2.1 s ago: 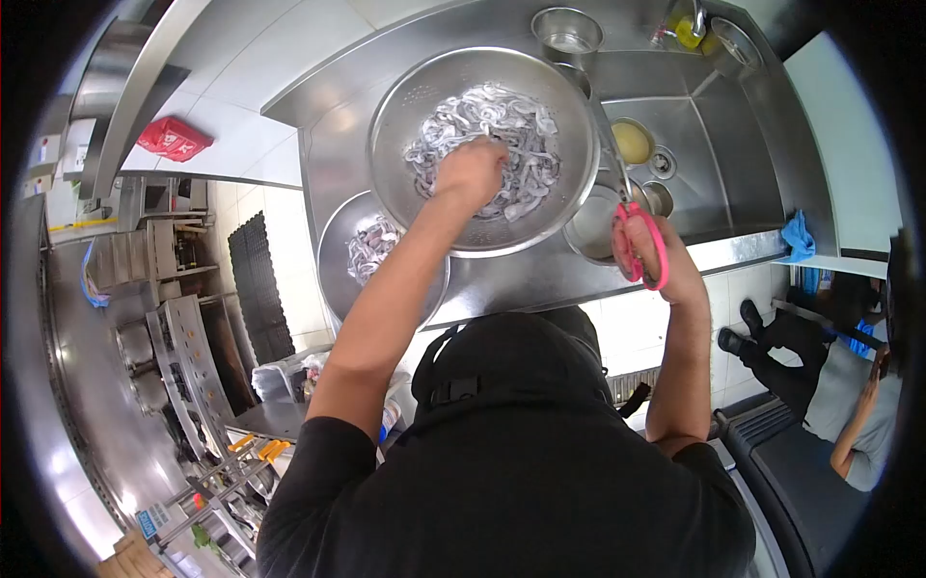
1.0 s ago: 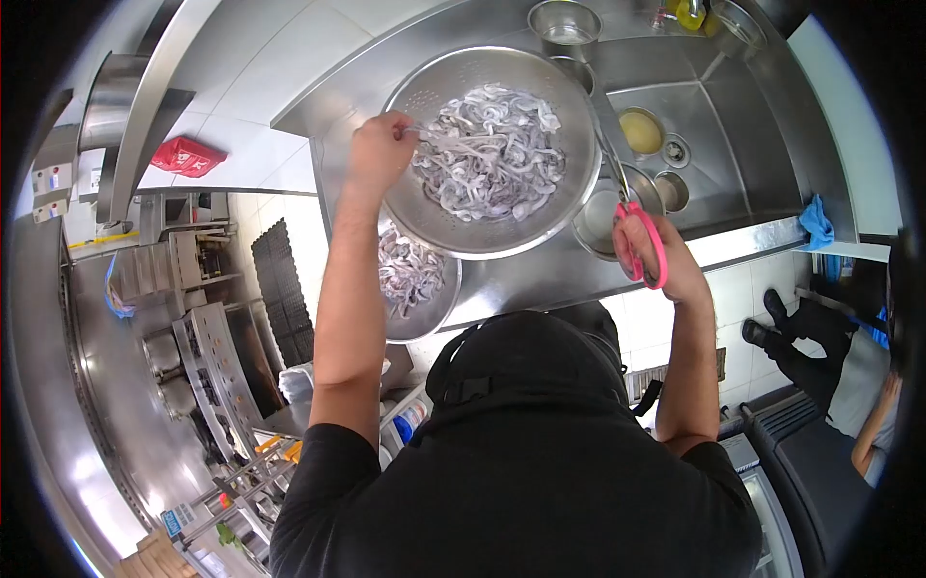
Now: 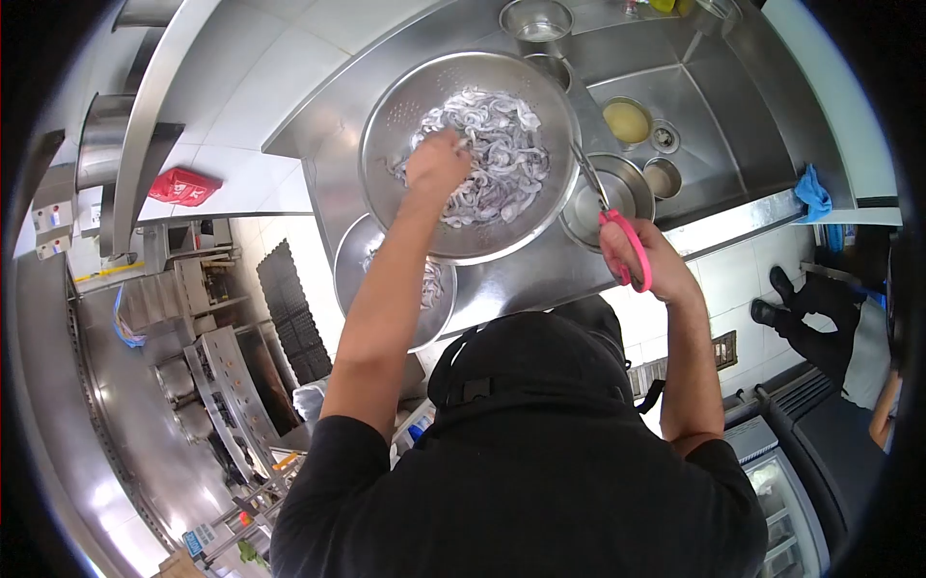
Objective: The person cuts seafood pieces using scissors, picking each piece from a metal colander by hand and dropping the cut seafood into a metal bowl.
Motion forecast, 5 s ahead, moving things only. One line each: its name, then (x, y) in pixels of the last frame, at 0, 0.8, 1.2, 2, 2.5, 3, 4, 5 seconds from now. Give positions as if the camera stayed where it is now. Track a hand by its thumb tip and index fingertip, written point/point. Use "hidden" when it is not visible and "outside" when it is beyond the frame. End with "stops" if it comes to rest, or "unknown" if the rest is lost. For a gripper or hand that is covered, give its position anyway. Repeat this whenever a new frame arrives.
pink-handled scissors: (606, 210) (432, 222) (395, 210) (359, 263) (387, 276) (390, 304) (386, 294) (381, 309)
raw squid piece: hidden (378, 98) (350, 152) (353, 237) (338, 283) (341, 268) (363, 283) (367, 305)
left hand: (462, 151)/(453, 141) (379, 102)/(365, 101) (340, 161)/(337, 149) (359, 248)/(375, 244) (342, 282)/(329, 263) (335, 275)/(332, 269) (362, 289)/(361, 280) (364, 310)/(363, 303)
right hand: (600, 226)/(611, 259) (444, 224)/(440, 274) (408, 217)/(407, 265) (368, 251)/(392, 301) (377, 269)/(413, 302) (384, 321)/(426, 329) (375, 317)/(410, 317) (371, 328)/(419, 325)

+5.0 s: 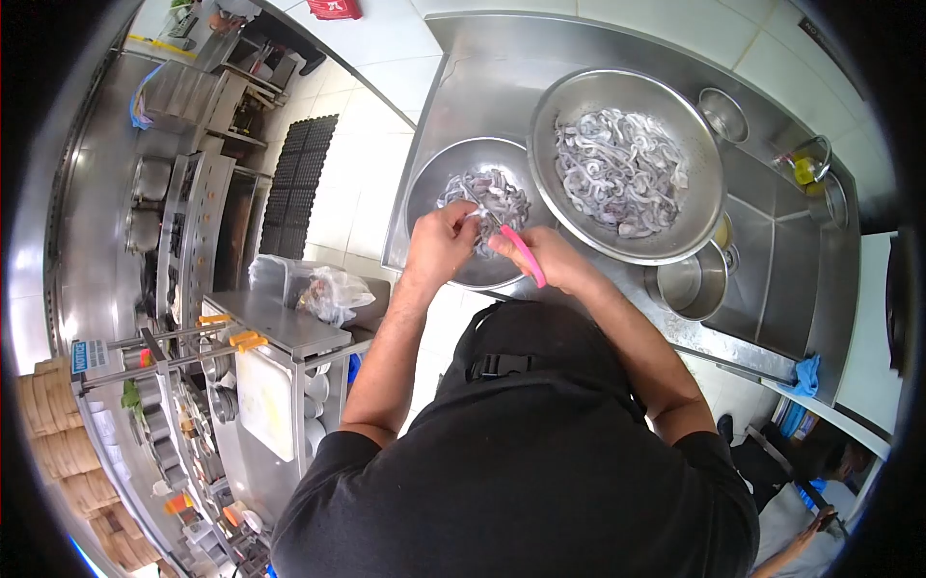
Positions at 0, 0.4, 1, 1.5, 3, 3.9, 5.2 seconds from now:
pink-handled scissors: (505, 230) (515, 230) (685, 250) (744, 273) (690, 301) (732, 238) (583, 199)
left hand: (473, 219)/(472, 213) (452, 228)/(450, 212) (596, 165)/(593, 154) (636, 173)/(629, 168) (632, 101)/(623, 96) (604, 116)/(607, 98) (540, 72)/(543, 63)
right hand: (487, 240)/(525, 270) (500, 223)/(526, 268) (678, 259)/(667, 291) (745, 281)/(726, 311) (681, 304)/(664, 343) (728, 242)/(716, 277) (594, 195)/(575, 243)

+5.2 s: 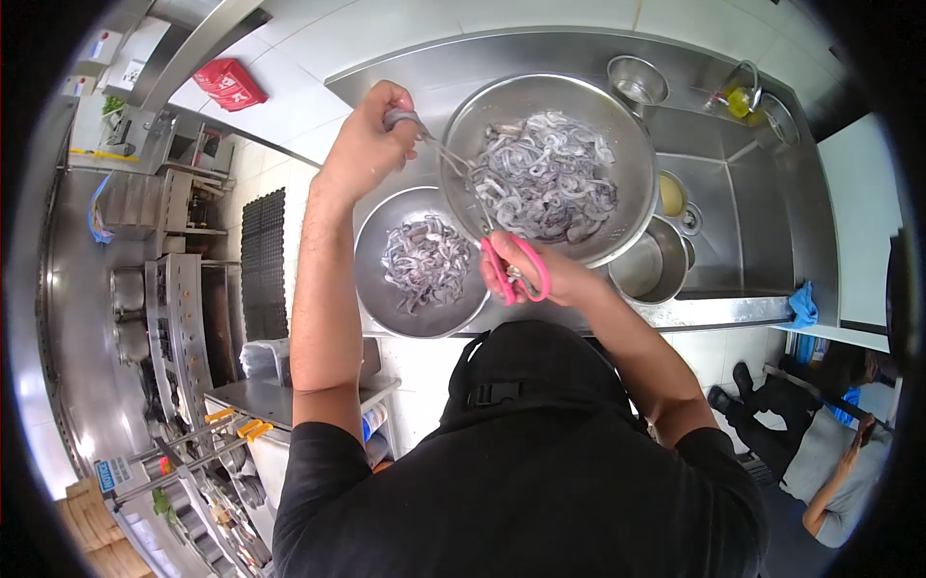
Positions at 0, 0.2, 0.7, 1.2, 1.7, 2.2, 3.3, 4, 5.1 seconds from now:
pink-handled scissors: (491, 236) (447, 239) (391, 215) (365, 243) (401, 251) (415, 259) (422, 295) (417, 290) (431, 281)
raw squid piece: (414, 124) (394, 144) (345, 209) (358, 223) (389, 245) (385, 262) (378, 269) (401, 274) (419, 270)
left hand: (409, 125)/(411, 114) (386, 153)/(394, 138) (336, 231)/(334, 226) (371, 238)/(383, 225) (393, 261)/(392, 264) (389, 275)/(374, 243) (383, 291)/(384, 244) (406, 289)/(414, 295) (416, 284)/(411, 281)
right hand: (498, 229)/(497, 280) (464, 227)/(452, 283) (411, 208)/(407, 265) (376, 233)/(393, 286) (404, 231)/(419, 275) (414, 242)/(437, 286) (417, 322)/(452, 321) (414, 294)/(452, 316) (436, 281)/(469, 309)

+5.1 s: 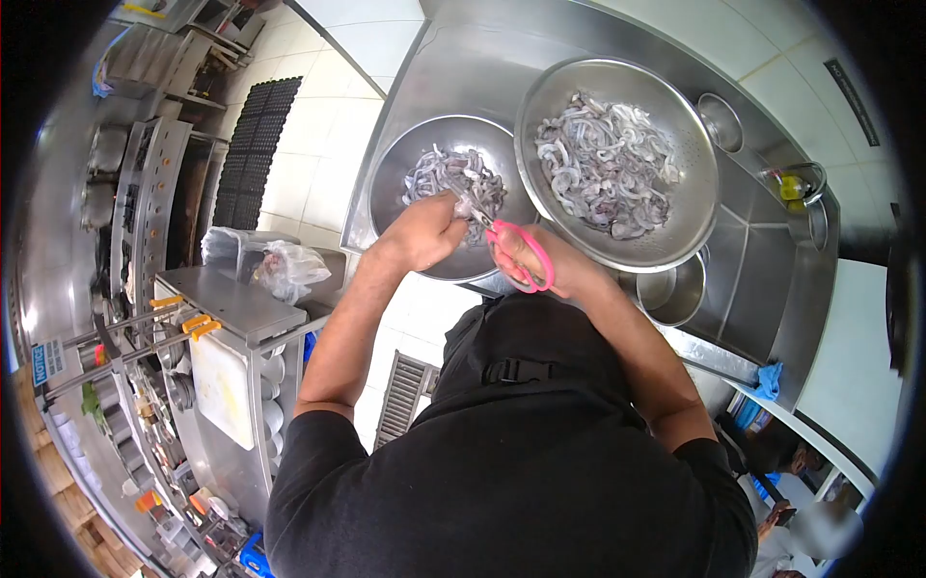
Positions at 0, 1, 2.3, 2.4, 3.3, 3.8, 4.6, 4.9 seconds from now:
pink-handled scissors: (492, 227) (684, 241) (568, 206) (557, 197) (526, 247) (527, 203) (523, 193) (512, 222)
raw squid piece: hidden hidden (538, 99) (517, 105) (441, 60) (466, 57) (459, 75) (472, 49)
left hand: (459, 221)/(449, 215) (560, 128)/(561, 126) (546, 112)/(539, 98) (519, 114)/(517, 99) (456, 70)/(447, 44) (451, 51)/(468, 32) (440, 63)/(460, 50) (451, 41)/(464, 27)
right hand: (505, 230)/(516, 270) (695, 257)/(668, 293) (598, 220)/(543, 261) (589, 209)/(537, 256) (549, 239)/(532, 296) (563, 214)/(513, 276) (551, 184)/(514, 252) (551, 219)/(504, 285)

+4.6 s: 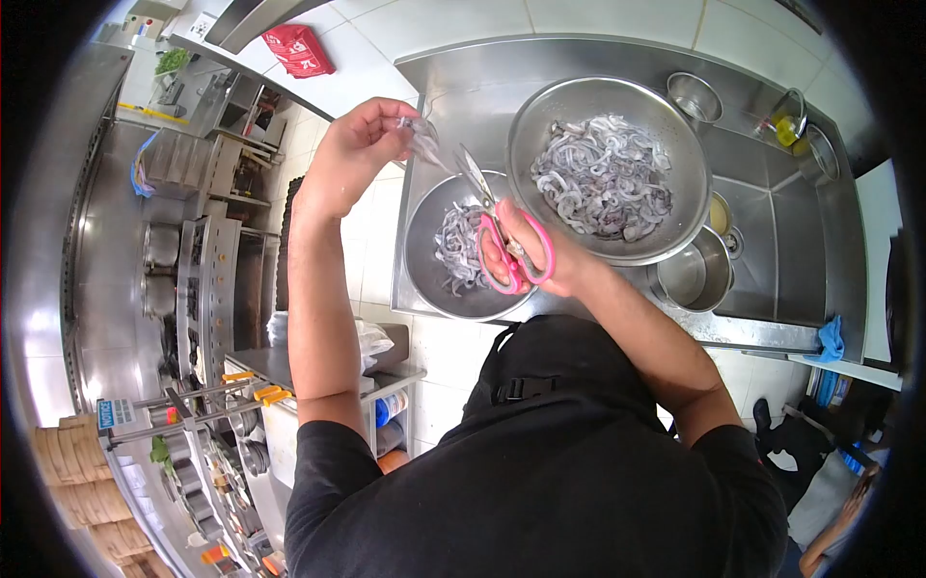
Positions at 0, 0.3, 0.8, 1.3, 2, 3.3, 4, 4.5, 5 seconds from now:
pink-handled scissors: (492, 210) (487, 233) (480, 210) (481, 228) (484, 267) stops
raw squid piece: (421, 137) (420, 116) (432, 176) (466, 210) (435, 208) (445, 225) (445, 239) (443, 241) (454, 248)
left hand: (404, 133)/(416, 119) (403, 116)/(411, 102) (418, 192)/(418, 160) (476, 220)/(484, 228) (433, 214)/(429, 195) (448, 234)/(437, 218) (454, 243)/(445, 228) (453, 245)/(443, 233) (464, 253)/(451, 242)
right hand: (508, 195)/(502, 261) (513, 221)/(500, 289) (504, 207)/(493, 266) (499, 214)/(498, 273) (486, 257)/(501, 302) (471, 290)/(515, 288) (472, 298)/(517, 282) (480, 304)/(524, 286) (475, 302)/(525, 290)

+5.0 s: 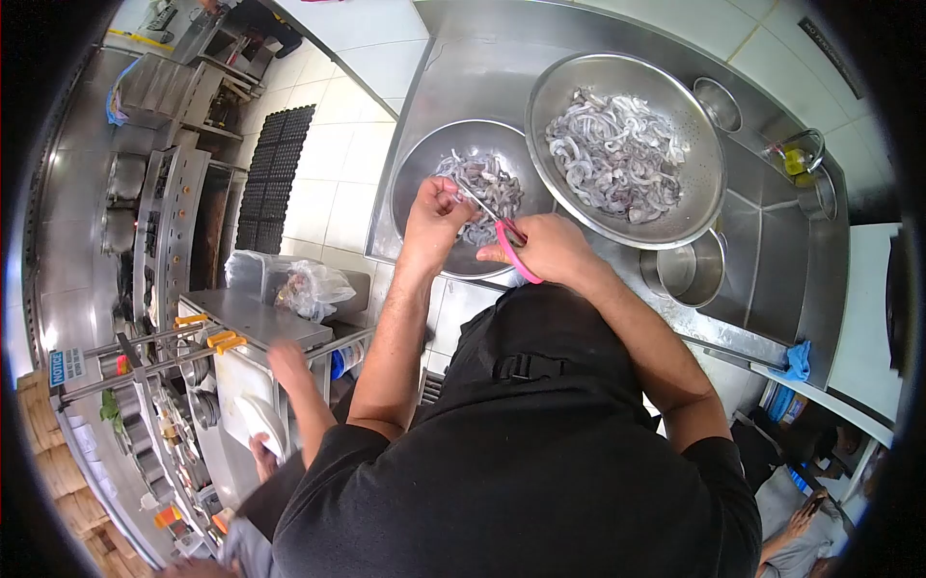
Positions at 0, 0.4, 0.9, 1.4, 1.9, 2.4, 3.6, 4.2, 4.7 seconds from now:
pink-handled scissors: (499, 223) (500, 222) (509, 212) (514, 217) (567, 217) (745, 212) (607, 170) (513, 192) (515, 220)
raw squid piece: (457, 197) (453, 199) (451, 214) (470, 200) hidden hidden hidden hidden hidden
raw squid piece: hidden hidden hidden hidden hidden hidden (566, 112) (493, 166) hidden
left hand: (468, 204)/(456, 189) (458, 207)/(446, 192) (449, 224)/(443, 197) (477, 214)/(485, 204) (465, 199)/(459, 174) (607, 157)/(614, 157) (570, 126)/(566, 115) (501, 184)/(509, 189) (462, 200)/(449, 159)
right hand: (479, 258)/(529, 254) (480, 245)/(522, 260) (500, 201)/(520, 249) (531, 186)/(516, 242) (580, 211)/(587, 276) (760, 218)/(733, 256) (632, 175)/(584, 224) (534, 194)/(527, 253) (515, 217)/(533, 263)

